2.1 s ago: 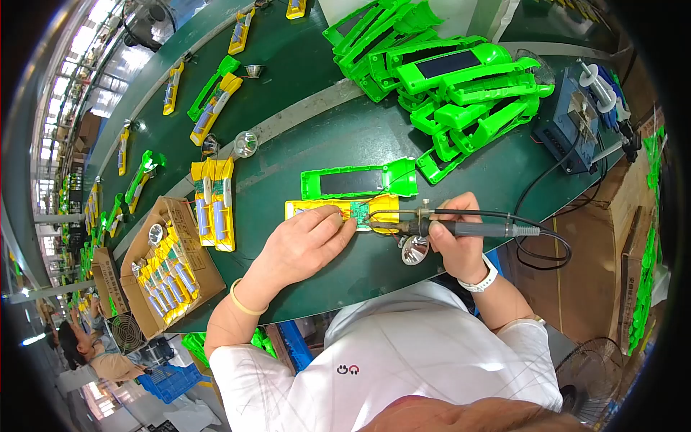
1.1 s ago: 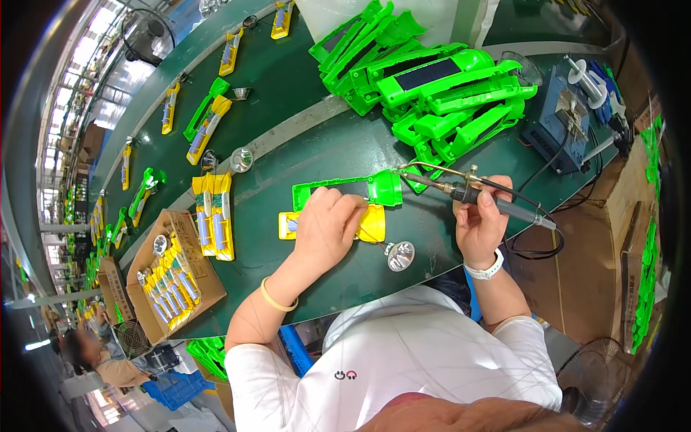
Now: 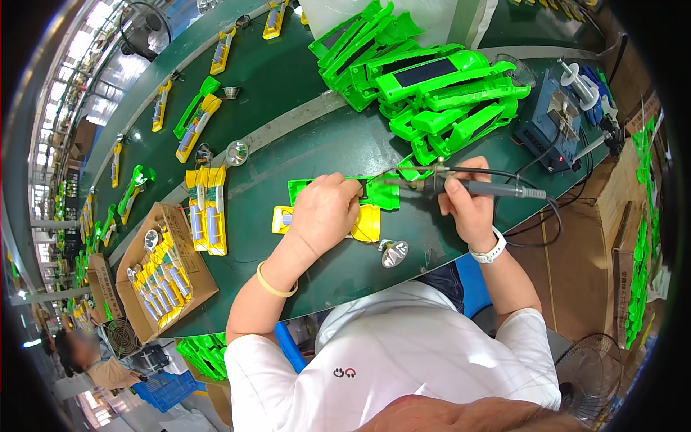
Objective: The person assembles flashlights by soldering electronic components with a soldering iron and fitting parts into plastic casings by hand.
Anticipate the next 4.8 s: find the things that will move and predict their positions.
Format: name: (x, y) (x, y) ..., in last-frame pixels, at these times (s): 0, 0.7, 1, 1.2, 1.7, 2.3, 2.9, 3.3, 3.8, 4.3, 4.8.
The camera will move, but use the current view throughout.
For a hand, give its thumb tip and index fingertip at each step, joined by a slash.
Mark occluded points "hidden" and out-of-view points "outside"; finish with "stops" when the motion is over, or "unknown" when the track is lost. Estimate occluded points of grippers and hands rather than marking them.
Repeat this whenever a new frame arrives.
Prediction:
soldering iron: (464, 187) (434, 185) (434, 186) (431, 184) (434, 202) (433, 189) (433, 185) (434, 188) (436, 191) (437, 188) (439, 186)
yellow flashlight half with battery and reflector: (352, 224) (349, 239) (337, 238) (342, 226) stops
green flashlight casing: (348, 191) (353, 205) (353, 208) (347, 206) (350, 206) (352, 197) (352, 195) (353, 196) (355, 196) (356, 193) (358, 191)
left hand: (353, 198)/(353, 194) (355, 209)/(353, 206) (326, 219)/(319, 194) (318, 217)/(317, 211) (320, 204)/(320, 200) (326, 202)/(327, 194) stops
right hand: (443, 180)/(455, 173) (412, 182)/(421, 165) (413, 183)/(422, 169) (410, 185)/(419, 167) (404, 205)/(416, 190) (406, 198)/(423, 172) (408, 192)/(424, 171) (409, 195)/(424, 176) (410, 196)/(425, 178) (413, 194)/(427, 176) (415, 193)/(429, 174)

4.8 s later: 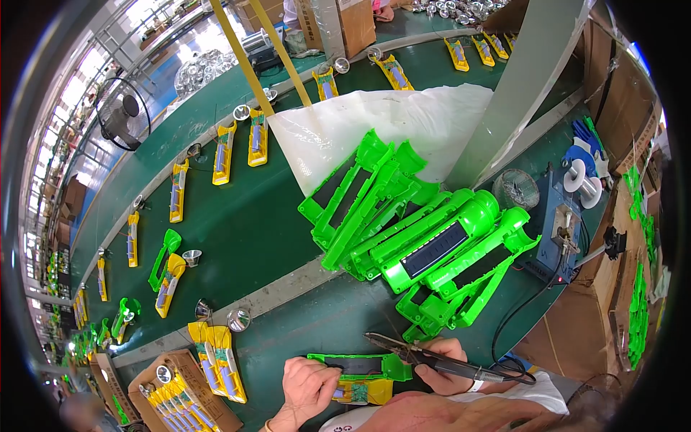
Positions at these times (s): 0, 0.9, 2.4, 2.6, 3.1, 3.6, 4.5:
soldering iron: (437, 362) (445, 357) (417, 366) (419, 366) (414, 372) stops
left hand: (337, 375)/(338, 373) (334, 375)/(333, 373) (322, 379)/(323, 375) stops
right hand: (414, 370)/(428, 351) (422, 359)/(433, 346) (394, 368)/(407, 354) (395, 370)/(408, 355) (388, 378)/(400, 364) (387, 376)/(400, 365) (389, 381)/(400, 369)

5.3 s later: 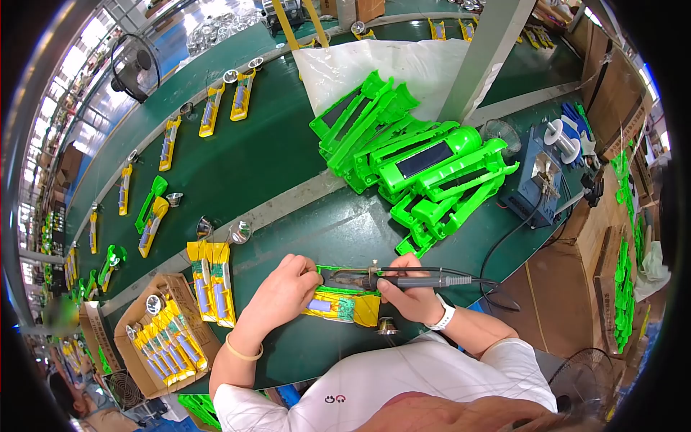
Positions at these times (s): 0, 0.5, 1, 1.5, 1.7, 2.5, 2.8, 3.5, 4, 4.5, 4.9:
soldering iron: (405, 282) (402, 282) (397, 282) (403, 282) (417, 279) (432, 272) (434, 275) (450, 274) (467, 277) (459, 274) (451, 274)
yellow flashlight half with battery and reflector: (336, 307) (336, 307) (336, 307) (336, 307) (336, 307) (336, 307) (336, 307) (336, 307) (343, 296) (229, 171) (229, 171)
green flashlight casing: (345, 280) (345, 280) (345, 280) (345, 280) (345, 280) (352, 283) (353, 283) (356, 278) (343, 278) (241, 138) (233, 147)
yellow flashlight half with battery and reflector: (242, 95) (242, 95) (242, 95) (242, 95) (242, 95) (242, 95) (242, 95) (242, 95) (242, 95) (242, 95) (223, 92)
left hand: (313, 291)/(317, 285) (311, 286)/(313, 282) (310, 287)/(314, 283) (311, 288)/(314, 286) (311, 288)/(316, 286) (314, 290)/(320, 285) (314, 290)/(319, 285) (323, 270)/(329, 255) (313, 306)/(320, 282) (224, 148)/(218, 133) (223, 116)/(205, 111)
right hand: (379, 285)/(390, 275) (378, 284)/(389, 275) (372, 286)/(383, 275) (379, 287)/(389, 274) (394, 278)/(405, 266) (411, 272)/(419, 258) (409, 276)/(416, 265) (429, 277)/(442, 263) (455, 273)/(459, 259) (445, 275)/(453, 259) (433, 274)/(445, 262)

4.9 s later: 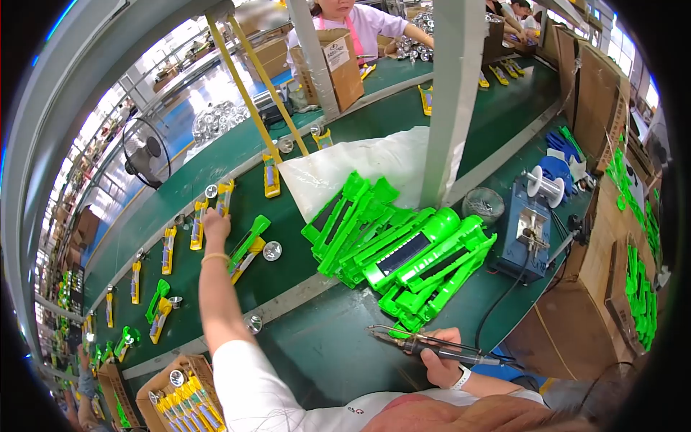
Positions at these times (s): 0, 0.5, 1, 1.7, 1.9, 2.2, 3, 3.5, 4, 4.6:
soldering iron: (437, 350) (449, 351) (481, 356) (493, 350) (494, 349) (495, 345) (485, 344) (486, 345) (483, 349) (427, 363)
yellow flashlight half with battery and reflector: (225, 200) (362, 383) (363, 382) (363, 382) (363, 382) (363, 382) (363, 382) (363, 382) (347, 380) (334, 377)
green flashlight casing: hidden hidden hidden (401, 241) (410, 246) (369, 272) (334, 345) (354, 356) (331, 350) (331, 350)
green flashlight casing: hidden hidden hidden (400, 232) (404, 237) (365, 261) (321, 305) (316, 311) stops
left hand: (229, 216)/(212, 211) (345, 403)/(349, 375) (420, 269)/(412, 217) (395, 277)/(410, 241) (387, 271)/(403, 246) (350, 294)/(348, 270) (301, 310)/(298, 299) (307, 390)/(320, 372) (328, 392)/(319, 368) (317, 391)/(308, 367)
right hand: (419, 353)/(431, 341) (430, 356)/(441, 342) (463, 352)/(474, 338) (486, 351)/(493, 332) (488, 349)/(495, 330) (492, 348)/(498, 328) (486, 344)/(489, 326) (482, 346)/(485, 328) (480, 348)/(485, 332) (412, 364)/(418, 350)

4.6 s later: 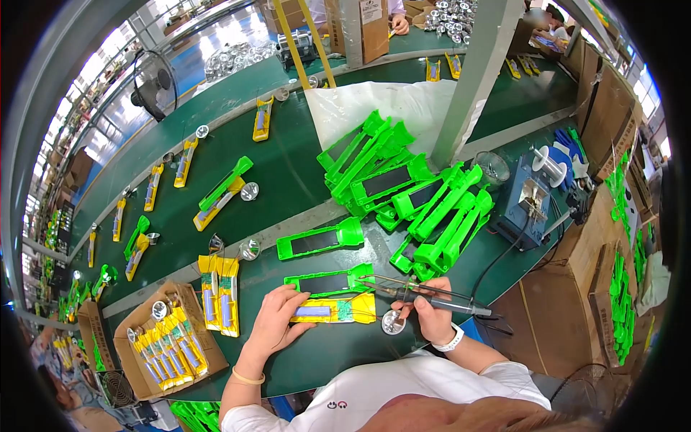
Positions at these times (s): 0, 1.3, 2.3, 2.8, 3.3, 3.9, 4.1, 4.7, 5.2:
soldering iron: (430, 301) hidden (456, 288) stops
left hand: (313, 325)/(307, 295) (370, 166)/(370, 136) (344, 208)/(352, 195) (292, 290)/(327, 298) (314, 313)/(338, 298) (250, 256)/(244, 248) (222, 218)/(191, 188) (247, 125)/(190, 62) (250, 122)/(212, 51)
right hand: (415, 300)/(422, 288) (456, 289)/(452, 280) (454, 289)/(452, 279) (451, 286)/(450, 276) stops

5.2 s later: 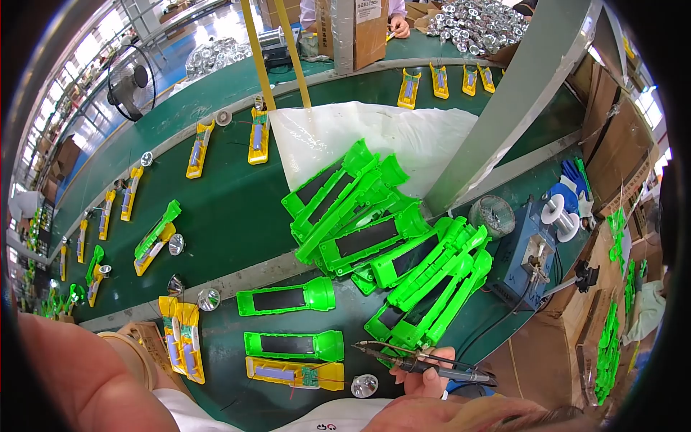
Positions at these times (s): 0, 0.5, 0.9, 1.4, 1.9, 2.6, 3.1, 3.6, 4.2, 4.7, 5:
soldering iron: (432, 369) (433, 373) (434, 376) (430, 374) (423, 377) (390, 380) (391, 385) stops
right hand: (431, 375)/(430, 354) (430, 379)/(430, 358) (434, 380)/(434, 361) (427, 374)/(429, 357) (416, 377)/(419, 360) (371, 378)/(382, 370) (364, 385)/(376, 377) (369, 382)/(381, 376) (373, 385)/(384, 376) (372, 384)/(384, 375) (367, 387)/(377, 379)

